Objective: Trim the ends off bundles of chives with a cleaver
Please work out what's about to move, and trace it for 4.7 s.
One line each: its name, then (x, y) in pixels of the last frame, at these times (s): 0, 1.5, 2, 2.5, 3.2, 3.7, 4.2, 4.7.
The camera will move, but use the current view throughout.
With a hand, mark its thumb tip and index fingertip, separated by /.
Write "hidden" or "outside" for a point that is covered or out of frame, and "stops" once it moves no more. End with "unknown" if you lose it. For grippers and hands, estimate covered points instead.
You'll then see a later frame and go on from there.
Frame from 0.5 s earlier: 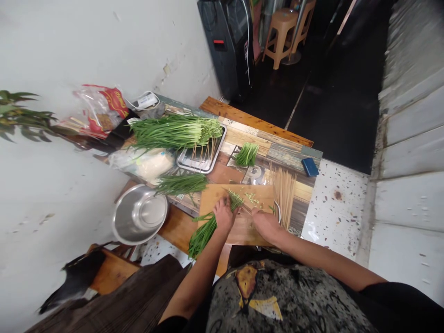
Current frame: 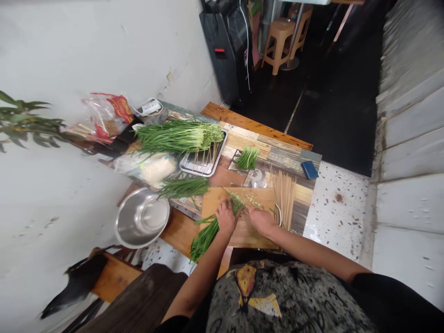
cleaver: (238, 203) (224, 222) (220, 217) (232, 216) (255, 203) (265, 207) (277, 208) (320, 209)
skewered bundle of chives: (212, 228) (219, 219) (218, 217) (224, 205) (224, 205) (224, 205) (230, 199) (240, 164)
left hand: (240, 209)/(231, 199) (221, 225)/(216, 219) (218, 226)/(217, 217) unknown
right hand: (253, 215)/(253, 210) (246, 238)/(242, 233) (239, 237)/(241, 231) (250, 232)/(252, 230) (265, 222)/(266, 221) (277, 227)/(277, 227) (290, 230)/(289, 231) (324, 235)/(326, 237)

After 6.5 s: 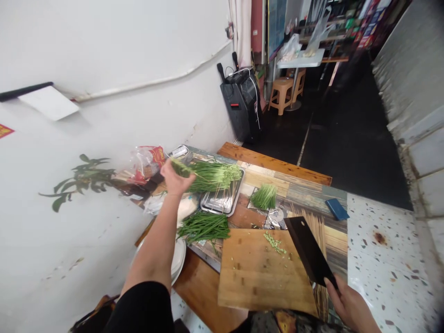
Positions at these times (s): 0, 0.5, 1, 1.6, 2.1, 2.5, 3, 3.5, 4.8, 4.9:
cleaver: (310, 251) (316, 258) (284, 255) (271, 252) (269, 254) (266, 252) (263, 246) hidden (260, 291) (260, 291)
skewered bundle of chives: (186, 203) (155, 264) (231, 286) (234, 285) (236, 282) (239, 281) (239, 279) (238, 282) (248, 272) (247, 271)
right hand: (326, 281)/(326, 280) (340, 293)/(338, 291) (307, 281)/(307, 280) (295, 280)/(289, 268) (295, 279)/(290, 275) (288, 278)/(287, 276) (279, 274)/(282, 267) unknown

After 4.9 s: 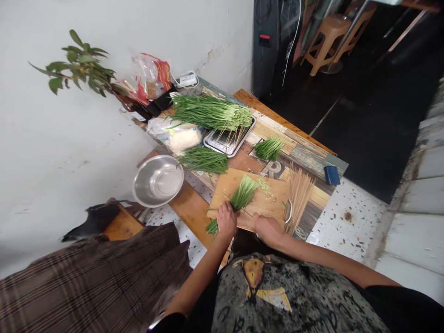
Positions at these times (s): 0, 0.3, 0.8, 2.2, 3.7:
cleaver: (244, 211) (244, 211) (243, 209) (238, 203) (278, 186)
skewered bundle of chives: (236, 201) (236, 201) (237, 200) (234, 200) (245, 187)
left hand: (237, 210)/(229, 201) (234, 210)/(230, 204) (233, 210)/(231, 206) (233, 210)/(231, 205) (219, 162)/(225, 151)

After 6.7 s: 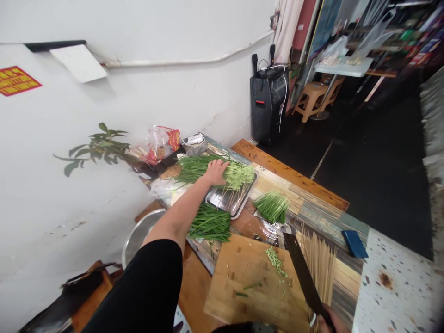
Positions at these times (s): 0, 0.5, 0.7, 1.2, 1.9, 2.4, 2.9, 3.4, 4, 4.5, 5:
cleaver: hidden hidden hidden (324, 296) (276, 280) (272, 275) (270, 275) (270, 275) (263, 262) (277, 274) (240, 297)
skewered bundle of chives: (212, 169) (194, 156) (166, 147) (147, 258) (226, 285) (225, 287) (225, 286) (224, 286) (224, 289) (224, 287) (231, 283)
left hand: (225, 182)/(229, 163) (204, 157)/(187, 137) (172, 142)/(141, 121) (177, 256)/(142, 210) (265, 278)/(250, 250) (266, 277)/(251, 251) (266, 279)/(251, 252) (265, 279)/(252, 252) (263, 279)/(252, 255) (260, 281)/(247, 249) (233, 298)/(223, 276)

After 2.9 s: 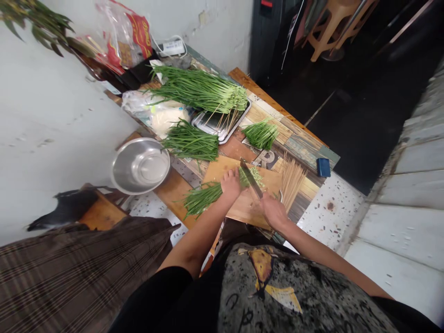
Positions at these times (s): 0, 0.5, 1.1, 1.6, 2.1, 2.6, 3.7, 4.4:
cleaver: (252, 179) (252, 180) (247, 173) (257, 179) (225, 191) (221, 192) (220, 188) (252, 191)
skewered bundle of chives: (212, 192) (212, 192) (211, 194) (212, 191) (218, 190) (217, 190) (219, 189) (232, 179)
left hand: (247, 186)/(237, 168) (246, 186)/(237, 168) (245, 186)/(237, 170) (243, 187)/(233, 164) (219, 196)/(211, 183) (218, 195)/(211, 184) (215, 196)/(215, 188) (205, 187)/(206, 187)
right hand: (262, 201)/(263, 199) (263, 199)/(263, 198) (258, 192)/(259, 193) (269, 201)/(270, 198) (241, 210)/(242, 209) (240, 213)/(239, 210) (235, 210)/(235, 206) (261, 206)/(262, 205)

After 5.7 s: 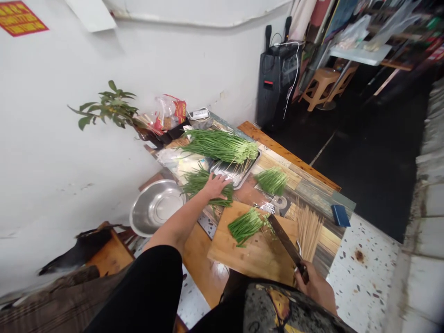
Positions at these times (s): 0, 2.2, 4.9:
cleaver: (285, 240) (311, 248) (271, 234)
right hand: (299, 273)/(298, 263) (318, 282)/(324, 277) (286, 262)/(285, 257)

